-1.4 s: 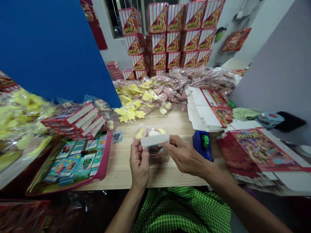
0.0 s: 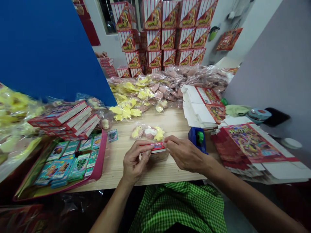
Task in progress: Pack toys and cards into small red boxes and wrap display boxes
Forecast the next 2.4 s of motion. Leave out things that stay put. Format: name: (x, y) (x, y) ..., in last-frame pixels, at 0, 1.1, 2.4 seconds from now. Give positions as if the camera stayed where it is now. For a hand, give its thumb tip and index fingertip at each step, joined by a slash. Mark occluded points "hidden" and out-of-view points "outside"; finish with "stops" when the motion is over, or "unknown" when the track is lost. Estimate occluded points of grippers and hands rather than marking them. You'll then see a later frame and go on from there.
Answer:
small red printed box: (157, 150) (181, 147) (177, 146)
strip of clear tape: hidden (205, 145) (179, 143)
left hand: (148, 151)/(155, 147) (176, 149)/(183, 144) (176, 149)/(179, 142)
right hand: (170, 149)/(166, 153) (203, 149)/(206, 152) (180, 146)/(176, 130)

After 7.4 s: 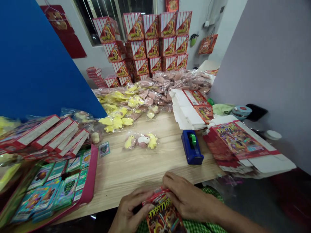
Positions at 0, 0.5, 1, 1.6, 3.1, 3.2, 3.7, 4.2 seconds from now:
small red printed box: (163, 214) (149, 158) (156, 157) (159, 156) (131, 171) (134, 170) (137, 172) (133, 179)
bagged yellow toy: (152, 140) (152, 140) (152, 140) (152, 140) (152, 140) (152, 140) (161, 136) (148, 156)
strip of clear tape: hidden hidden (202, 152) (164, 151) hidden hidden hidden hidden
left hand: (153, 204)/(158, 194) (137, 162)/(140, 158) (148, 162)/(152, 156) (153, 162)/(157, 159) (125, 173)/(118, 166) (135, 182)/(132, 165) (150, 171)/(141, 152) (144, 153)/(143, 147)
right hand: (167, 191)/(166, 195) (201, 155)/(198, 153) (200, 156)/(204, 161) (167, 160)/(158, 148) (164, 145)/(161, 141) (158, 142)/(158, 140) (170, 134)/(168, 132) (165, 159)/(158, 145)

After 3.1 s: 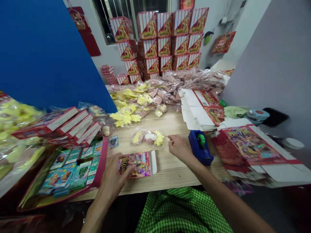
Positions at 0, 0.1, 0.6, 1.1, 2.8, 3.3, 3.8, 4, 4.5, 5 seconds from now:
small red printed box: (138, 164) (140, 164) (143, 165) (141, 171) (161, 158) (152, 169) (159, 163) stops
bagged yellow toy: (159, 138) (159, 138) (168, 134) (155, 152) hidden hidden hidden hidden hidden hidden
left hand: (132, 165)/(126, 159) (141, 175)/(139, 159) (156, 166)/(148, 148) (152, 147)/(151, 143) (165, 164)/(143, 139) (74, 172)/(66, 172) (75, 171)/(68, 170) (64, 173)/(54, 173) (72, 174)/(64, 174) (75, 172)/(67, 171)
right hand: (170, 143)/(167, 139) (165, 141)/(164, 138) (178, 133)/(175, 131) (172, 155)/(165, 142) unknown

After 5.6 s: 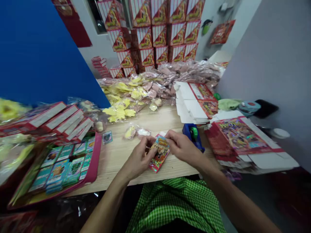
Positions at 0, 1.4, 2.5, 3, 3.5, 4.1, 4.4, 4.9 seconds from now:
small red printed box: (159, 153) (153, 147) (155, 148) (152, 154) (154, 158) (155, 150) (162, 149) (166, 147)
teal card pack: (151, 146) (151, 135) hidden hidden hidden hidden hidden hidden
strip of clear tape: hidden hidden hidden hidden hidden hidden (199, 141) (198, 156)
left hand: (159, 148)/(158, 143) (163, 150)/(137, 135) (142, 149)/(145, 145) unknown
right hand: (167, 139)/(166, 144) (159, 145)/(152, 139) (169, 144)/(162, 141) (168, 155)/(161, 152) (166, 157)/(163, 159) (198, 144)/(192, 138) (199, 144)/(199, 147) (200, 154)/(201, 159)

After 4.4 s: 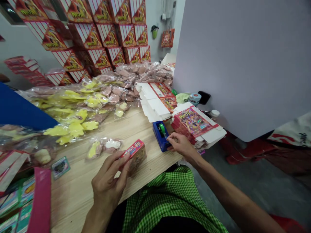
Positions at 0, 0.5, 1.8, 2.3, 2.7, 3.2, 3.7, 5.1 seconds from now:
small red printed box: (134, 156) (138, 152) (138, 149) outside outside stops
small red printed box: (195, 120) (195, 120) (195, 120) (176, 139) (157, 157) (129, 184) (138, 170) (140, 198)
strip of clear tape: (167, 136) (167, 150) (143, 150) hidden hidden hidden hidden hidden
left hand: (128, 161)/(130, 155) (128, 162)/(131, 158) (138, 150)/(136, 154) unknown
right hand: (167, 139)/(168, 141) (168, 149)/(170, 153) (150, 152)/(148, 136) unknown

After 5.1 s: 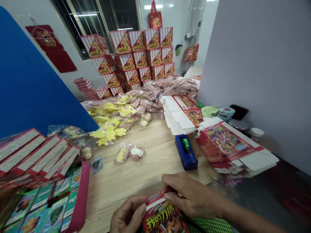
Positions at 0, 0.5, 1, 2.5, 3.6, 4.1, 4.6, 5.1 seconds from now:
small red printed box: (163, 217) (157, 214) (143, 175) (146, 166) (144, 165) (128, 186) (127, 182) (127, 178)
bagged white and pink toy: (137, 153) (137, 153) (137, 153) (137, 153) (137, 153) (137, 153) (142, 147) (162, 165)
strip of clear tape: hidden hidden hidden (150, 164) (148, 157) hidden hidden hidden
right hand: (166, 196)/(169, 198) (165, 203)/(166, 206) (198, 160)/(192, 157) (154, 169)/(145, 167) (145, 166)/(148, 144) (155, 157)/(149, 153) (142, 150)/(142, 144) (169, 160)/(159, 161)

